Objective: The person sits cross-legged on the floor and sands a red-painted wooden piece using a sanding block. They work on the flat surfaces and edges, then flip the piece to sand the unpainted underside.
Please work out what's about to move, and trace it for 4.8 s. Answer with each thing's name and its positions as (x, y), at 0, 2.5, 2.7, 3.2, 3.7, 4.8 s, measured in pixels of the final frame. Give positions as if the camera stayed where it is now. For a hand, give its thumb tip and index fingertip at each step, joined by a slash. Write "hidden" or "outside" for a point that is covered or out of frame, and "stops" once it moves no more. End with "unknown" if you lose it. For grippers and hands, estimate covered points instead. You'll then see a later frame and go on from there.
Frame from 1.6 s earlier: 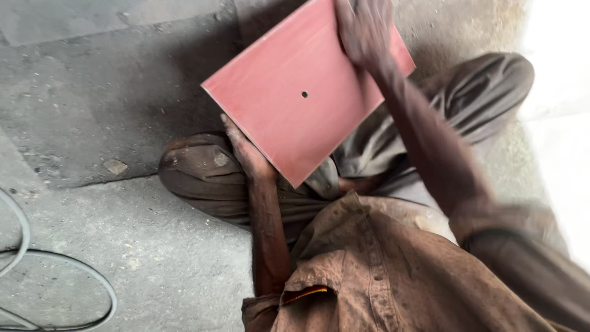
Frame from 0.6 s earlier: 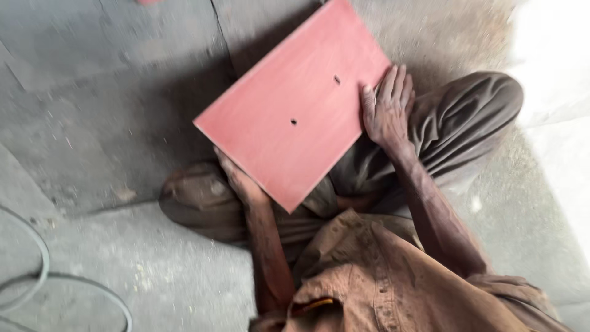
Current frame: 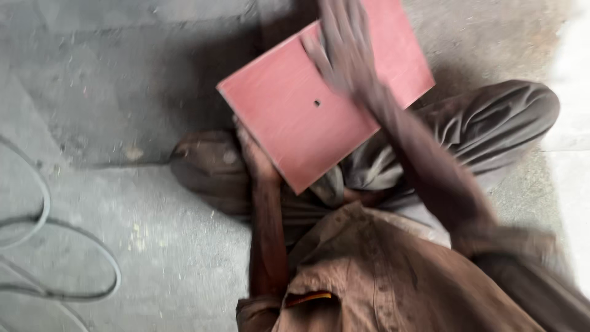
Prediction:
dusty pink-red panel with two holes: (324, 88) (345, 86) (341, 91) (332, 85) stops
left hand: (238, 125)/(246, 108) (252, 110)/(277, 93) (251, 114)/(274, 95) (241, 111)/(259, 92) (246, 120)/(247, 108) (247, 116)/(251, 102)
right hand: (315, 54)/(332, 12) (338, 105)/(363, 64) (315, 149)/(329, 108) (378, 71)/(414, 37) (339, 30)/outside (370, 24)/outside

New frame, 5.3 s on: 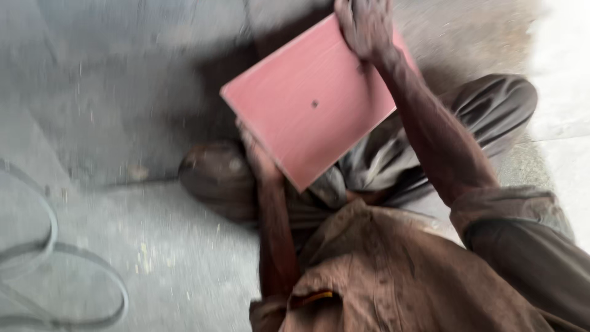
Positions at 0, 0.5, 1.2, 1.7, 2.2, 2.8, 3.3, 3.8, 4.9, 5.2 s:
dusty pink-red panel with two holes: (320, 94) (327, 91) (325, 94) (322, 91) (323, 92) (316, 79) (511, 52) outside outside outside
left hand: (241, 127)/(247, 109) (247, 119)/(270, 104) (239, 111)/(261, 93) (239, 120)/(254, 103) (239, 123)/(253, 105) (241, 97)/(252, 81) outside outside outside unknown
right hand: (331, 25)/outside (307, 86)/(320, 46) (326, 136)/(338, 97) unknown

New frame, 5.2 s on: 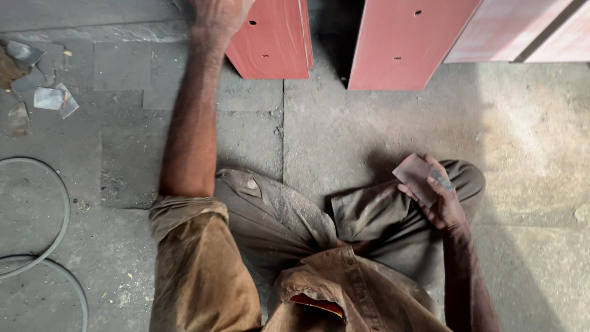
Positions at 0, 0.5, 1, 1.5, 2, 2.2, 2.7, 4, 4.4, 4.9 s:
red panel with bare metal edges: (300, 36) (338, 86) (386, 149) (361, 143) (466, 143) (463, 141) (472, 127) (483, 122) (494, 123) (481, 119)
piece of sandpaper: (417, 178) (414, 173) (443, 109) (421, 116) (384, 149) (448, 156) (466, 153) (483, 149) (398, 153) (393, 158)
right hand: (431, 176)/(426, 157) (423, 177)/(427, 153) (425, 137)/(443, 102) (420, 114)/(421, 75) (410, 161)/(419, 125) (448, 138)/(455, 110) (449, 141)/(460, 114) (459, 133)/(471, 107) (423, 153)/(432, 125) (432, 147)/(453, 103)

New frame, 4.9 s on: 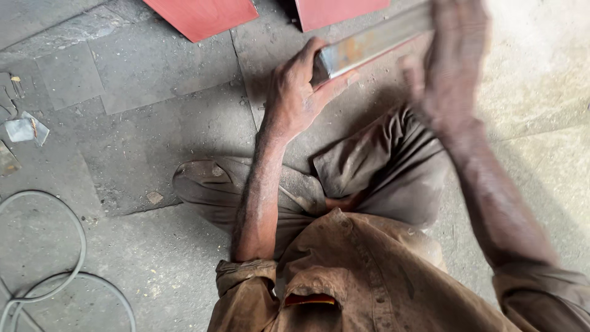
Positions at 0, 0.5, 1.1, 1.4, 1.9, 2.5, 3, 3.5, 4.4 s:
red panel with bare metal edges: (387, 39) (408, 34) (395, 25) (376, 48) (399, 41) (375, 38) (322, 59) (305, 55) (339, 61)
piece of sandpaper: (349, 102) (344, 109) (351, 67) (434, 55) (370, 106) (344, 117) (364, 76) (395, 72) (438, 66)
left hand: (357, 74)/(336, 45) (355, 73)/(343, 53) (337, 70)/(317, 42) (344, 80)/(325, 57) (342, 82)/(331, 60) (330, 86)/(313, 66) (293, 86)/(282, 74) (301, 60)/(270, 22) (239, 76)/(254, 60)
right hand: (385, 78)/(401, 16) (370, 101)/(373, 51) (361, 68)/(378, 15) (388, 61)/(409, 19) (367, 107)/(375, 60) (336, 105)/(338, 65) (347, 83)/(349, 32) (374, 60)/(376, 5) (438, 81)/(460, 47)

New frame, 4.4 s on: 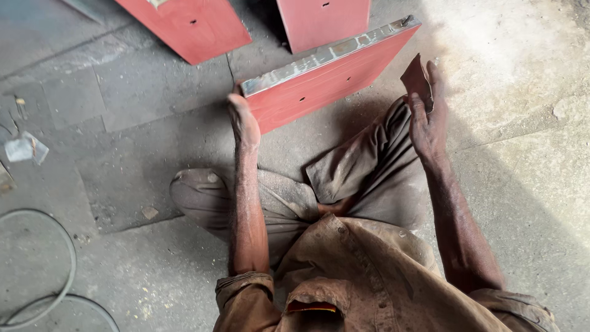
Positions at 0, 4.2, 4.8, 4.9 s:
red panel with bare metal edges: (327, 78) (346, 82) (336, 89) (315, 103)
piece of sandpaper: (417, 81) (306, 129) (272, 133) (335, 104)
left hand: (235, 93)/(250, 79) (263, 115)/(262, 110) (238, 124)/(243, 111) (236, 124)/(242, 112)
right hand: (417, 94)/(434, 64) (299, 118)/(287, 93) (291, 136)/(284, 102) (329, 101)/(327, 70)

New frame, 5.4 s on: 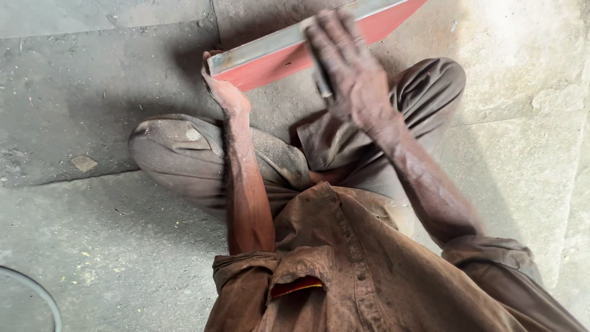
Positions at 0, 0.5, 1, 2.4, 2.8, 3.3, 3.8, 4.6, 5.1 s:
red panel with bare metal edges: (300, 48) (362, 16) (306, 44) (327, 41) (330, 47) (336, 57) (331, 57) (333, 50) (328, 47)
piece of sandpaper: (320, 66) (309, 66) (344, 56) (363, 53) (394, 52) (414, 63) (414, 70) (423, 48) (461, 17)
left hand: (199, 52)/(216, 43) (221, 42)/(223, 26) (201, 47)/(216, 32) (312, 38)/(293, 37) (337, 56)/(314, 42) (343, 67)/(319, 51) (337, 68)/(314, 50) (332, 58)/(311, 41) (332, 53)/(311, 39)
right hand: (322, 70)/(314, 29) (312, 59)/(293, 19) (341, 50)/(338, 9) (374, 68)/(362, 27) (406, 75)/(392, 44) (425, 74)/(403, 58) (417, 83)/(409, 63) (439, 49)/(437, 5) (450, 31)/(416, 8)

